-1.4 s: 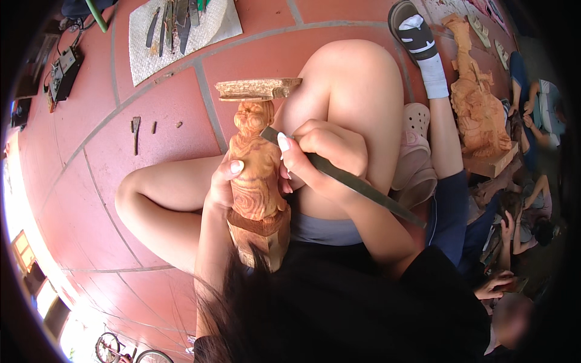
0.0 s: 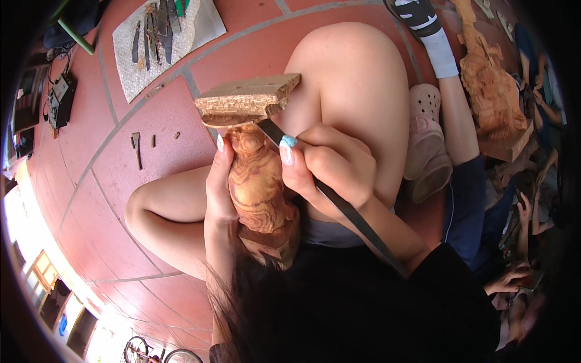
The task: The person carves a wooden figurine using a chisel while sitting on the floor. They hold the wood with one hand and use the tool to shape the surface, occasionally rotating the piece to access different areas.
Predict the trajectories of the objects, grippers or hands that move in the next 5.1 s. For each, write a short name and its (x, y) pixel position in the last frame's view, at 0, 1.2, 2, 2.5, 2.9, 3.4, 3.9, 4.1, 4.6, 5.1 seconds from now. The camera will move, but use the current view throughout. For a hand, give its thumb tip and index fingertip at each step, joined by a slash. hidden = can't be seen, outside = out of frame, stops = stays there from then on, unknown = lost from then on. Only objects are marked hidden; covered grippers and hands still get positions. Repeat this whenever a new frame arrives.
carved wooden figurine with block base: (257, 177) (257, 181) (210, 189) (244, 174) (266, 158) (284, 156) (291, 151) (293, 150) (293, 147) (300, 147)
long flat metal chisel: (334, 197) (319, 217) (355, 155) (377, 155) (364, 169) (355, 197) (366, 196) (354, 190) (352, 186) (357, 197)
left hand: (210, 142)/(249, 124) (213, 138)/(255, 127) (170, 162)/(198, 136) (275, 157)/(244, 138) (296, 148)/(236, 114) (311, 152)/(235, 114) (309, 145)/(244, 108) (310, 141)/(246, 108) (303, 137)/(248, 109) (302, 136)/(249, 110)
right hand: (282, 152)/(301, 166) (276, 169)/(296, 181) (334, 134)/(341, 146) (312, 134)/(329, 140) (306, 143)/(320, 144) (306, 158)/(327, 164) (311, 156)/(332, 162) (307, 152)/(330, 162) (308, 147)/(334, 161) (319, 157)/(337, 167)

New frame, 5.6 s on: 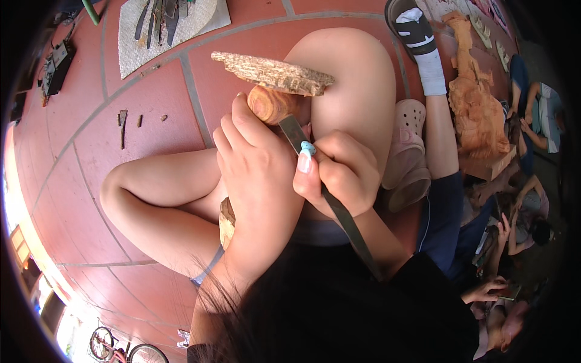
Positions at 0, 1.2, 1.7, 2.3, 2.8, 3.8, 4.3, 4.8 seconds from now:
carved wooden figurine with block base: (278, 130) (287, 131) (279, 122) (293, 135) (287, 139) (282, 139) (265, 158) (254, 162)
long flat metal chisel: (333, 199) (336, 184) (333, 194) (375, 173) (371, 156) (379, 142) (401, 132) (403, 121)
left hand: (292, 129)/(244, 95) (286, 131)/(248, 95) (286, 130)/(250, 99) (300, 130)/(252, 97) (297, 134)/(252, 97) (298, 132)/(252, 97) (271, 111)/(270, 89) (228, 105)/(260, 89)
right hand: (300, 146)/(316, 159) (300, 141)/(316, 152) (297, 147)/(313, 158) (334, 139)/(350, 143) (323, 135)/(331, 130) (324, 121)/(334, 124) (360, 122)/(374, 123) (377, 107)/(384, 111)

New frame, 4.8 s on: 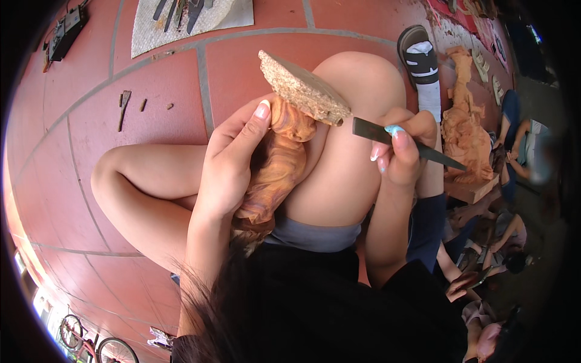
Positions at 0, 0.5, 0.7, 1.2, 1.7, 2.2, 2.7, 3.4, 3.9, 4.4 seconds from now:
carved wooden figurine with block base: (278, 163) (262, 173) (257, 168) (215, 156) (221, 164) (267, 161) (255, 177) (254, 139) (261, 177) (255, 169)
long flat metal chisel: (413, 145) (418, 140) (419, 139) (420, 133) (421, 133) (421, 131) (422, 132) (355, 158) (324, 189) (316, 180)
left hand: (264, 105)/(291, 96) (260, 139)/(266, 125) (258, 182)/(261, 149) (242, 176)/(209, 143) (240, 171)/(168, 121) (296, 176)/(252, 124) (274, 119)/(276, 121) (273, 127)/(241, 99) (276, 136)/(264, 111) (265, 134)/(259, 105)
right hand: (394, 131)/(398, 134) (405, 124)/(405, 127) (405, 120)/(406, 127) (405, 113)/(406, 123) (408, 108)/(409, 122) (416, 114)/(413, 124) (415, 114)/(413, 124) (330, 138)/(341, 139) (290, 142)/(307, 153) (279, 135)/(295, 147)

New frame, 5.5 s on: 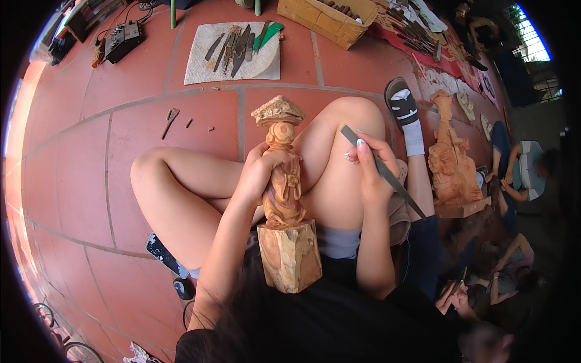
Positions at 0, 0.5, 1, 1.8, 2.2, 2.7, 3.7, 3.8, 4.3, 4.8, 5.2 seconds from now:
carved wooden figurine with block base: (284, 191) (268, 185) (267, 180) (271, 155) (257, 148) (266, 154) (269, 172) (261, 170) (251, 165) (247, 166) (247, 168)
long flat metal chisel: (384, 171) (361, 154) (318, 161) (333, 140) (325, 141) (332, 156) (344, 163) (341, 165) (320, 206) (308, 228) (304, 220)
left hand: (286, 156)/(288, 147) (258, 142)/(282, 145) (249, 140)/(283, 138) (276, 156)/(281, 138) (282, 153)/(259, 123) (291, 162)/(270, 129) (257, 150)/(268, 148) (251, 146)/(264, 148) (244, 145)/(255, 149) (246, 148)/(240, 145) (242, 148)/(239, 145)
right hand: (359, 146)/(356, 135) (337, 141)/(336, 138) (283, 148)/(288, 149) (344, 124)/(316, 145) (314, 133)/(298, 135) (306, 137)/(299, 142) (312, 135)/(300, 143) (306, 138)/(296, 146) (272, 202)/(272, 195) (272, 209)/(283, 213) (263, 201)/(275, 205)

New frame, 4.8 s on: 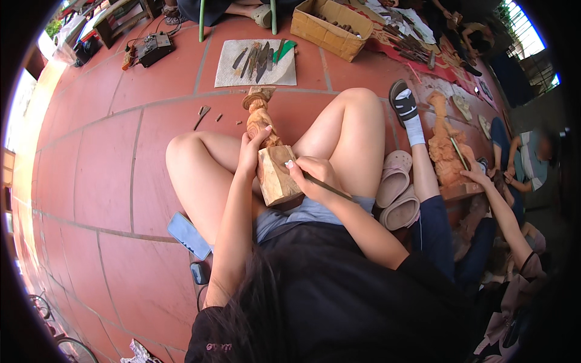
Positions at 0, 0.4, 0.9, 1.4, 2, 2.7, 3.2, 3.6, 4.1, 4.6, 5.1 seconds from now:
long flat metal chisel: (320, 183) (316, 176) (325, 182) (331, 175) (335, 154) (318, 136) (310, 135) (397, 143) (474, 272) (458, 266) (450, 272)
right hand: (290, 163)/(299, 171) (283, 157)/(292, 164) (290, 164)/(299, 172) (296, 160)/(304, 169) (300, 150)/(298, 166) (293, 129)/(285, 152) (288, 130)/(288, 153) (369, 172)/(326, 222) (435, 297)/(372, 326) (423, 299)/(371, 319) (407, 309)/(367, 319)

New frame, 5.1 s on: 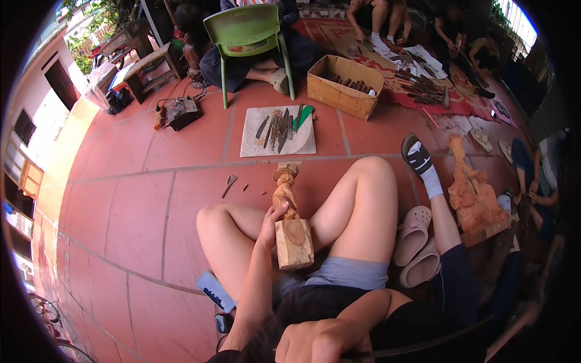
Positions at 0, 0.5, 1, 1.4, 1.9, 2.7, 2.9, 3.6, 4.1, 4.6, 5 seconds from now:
carved wooden figurine with block base: (290, 216) (290, 215) (285, 218) (288, 215) (285, 215) (291, 214) (286, 238) (293, 218) (294, 209) (292, 210) (296, 217)
long flat metal chisel: (409, 348) (410, 351) (402, 333) (407, 360) (424, 359) (416, 292) (393, 202) (338, 187) (326, 194) (332, 200) (330, 198)
left hand: (286, 203)/(289, 205) (285, 202)/(289, 203) (283, 202)/(288, 204) (282, 202)/(288, 206) (282, 202)/(288, 205) (279, 197)/(292, 200) (275, 195)/(289, 199) (273, 197)/(298, 203) (296, 205)/(297, 200) (294, 207)/(297, 202) (287, 200)/(298, 205)
right hand: outside outside outside outside outside (407, 308)/(336, 328) (391, 186)/(312, 200) (315, 189)/(316, 188) (310, 190)/(313, 190) (311, 189)/(312, 196) (310, 187)/(310, 194)

